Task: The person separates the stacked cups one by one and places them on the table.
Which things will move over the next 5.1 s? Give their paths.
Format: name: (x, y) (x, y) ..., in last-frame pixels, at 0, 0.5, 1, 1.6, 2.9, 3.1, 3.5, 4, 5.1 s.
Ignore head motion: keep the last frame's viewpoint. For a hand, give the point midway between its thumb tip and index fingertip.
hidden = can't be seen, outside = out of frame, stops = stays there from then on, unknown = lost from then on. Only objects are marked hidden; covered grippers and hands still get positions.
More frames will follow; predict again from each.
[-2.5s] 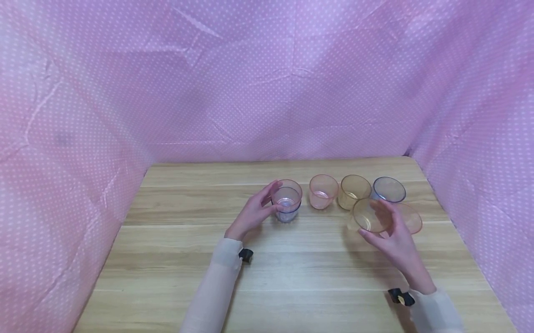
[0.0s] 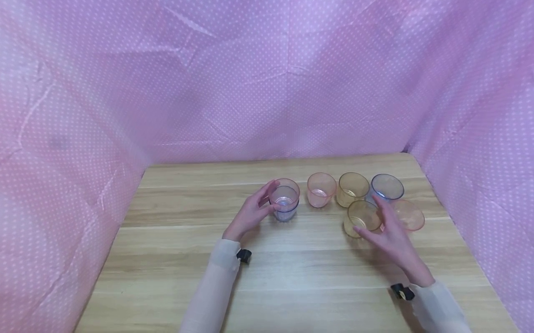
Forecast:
right hand: (365, 211) (351, 205) (316, 196) (294, 192) (285, 194) stops

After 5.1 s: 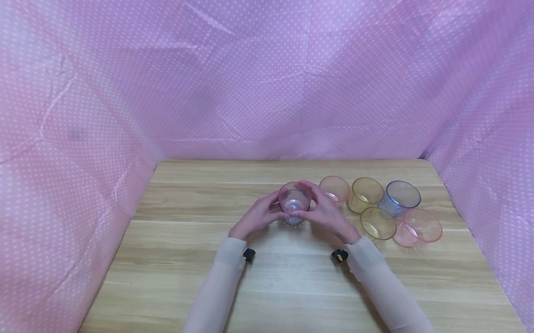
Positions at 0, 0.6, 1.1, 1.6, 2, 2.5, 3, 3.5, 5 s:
pink translucent cup: (295, 200) (297, 195) (302, 193) (308, 193) (314, 194) (321, 198) (330, 201) (337, 206) (333, 227)
right hand: (294, 199) (296, 195) (302, 193) (308, 194) (313, 196) (321, 200) (330, 203) (338, 208) (333, 224)

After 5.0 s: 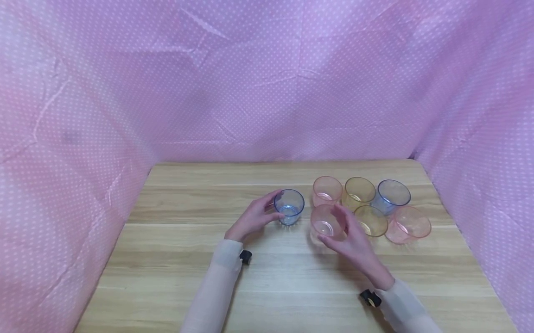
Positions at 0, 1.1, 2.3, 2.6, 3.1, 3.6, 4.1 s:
blue translucent cup: (289, 207) (289, 207) (289, 207) (289, 207) (290, 206) (292, 191) (294, 190)
left hand: (282, 204) (281, 204) (281, 203) (283, 203) (288, 203) (291, 189) (292, 187)
right hand: (326, 223) (330, 222) (336, 211) (337, 207) (341, 201) (342, 201) unknown

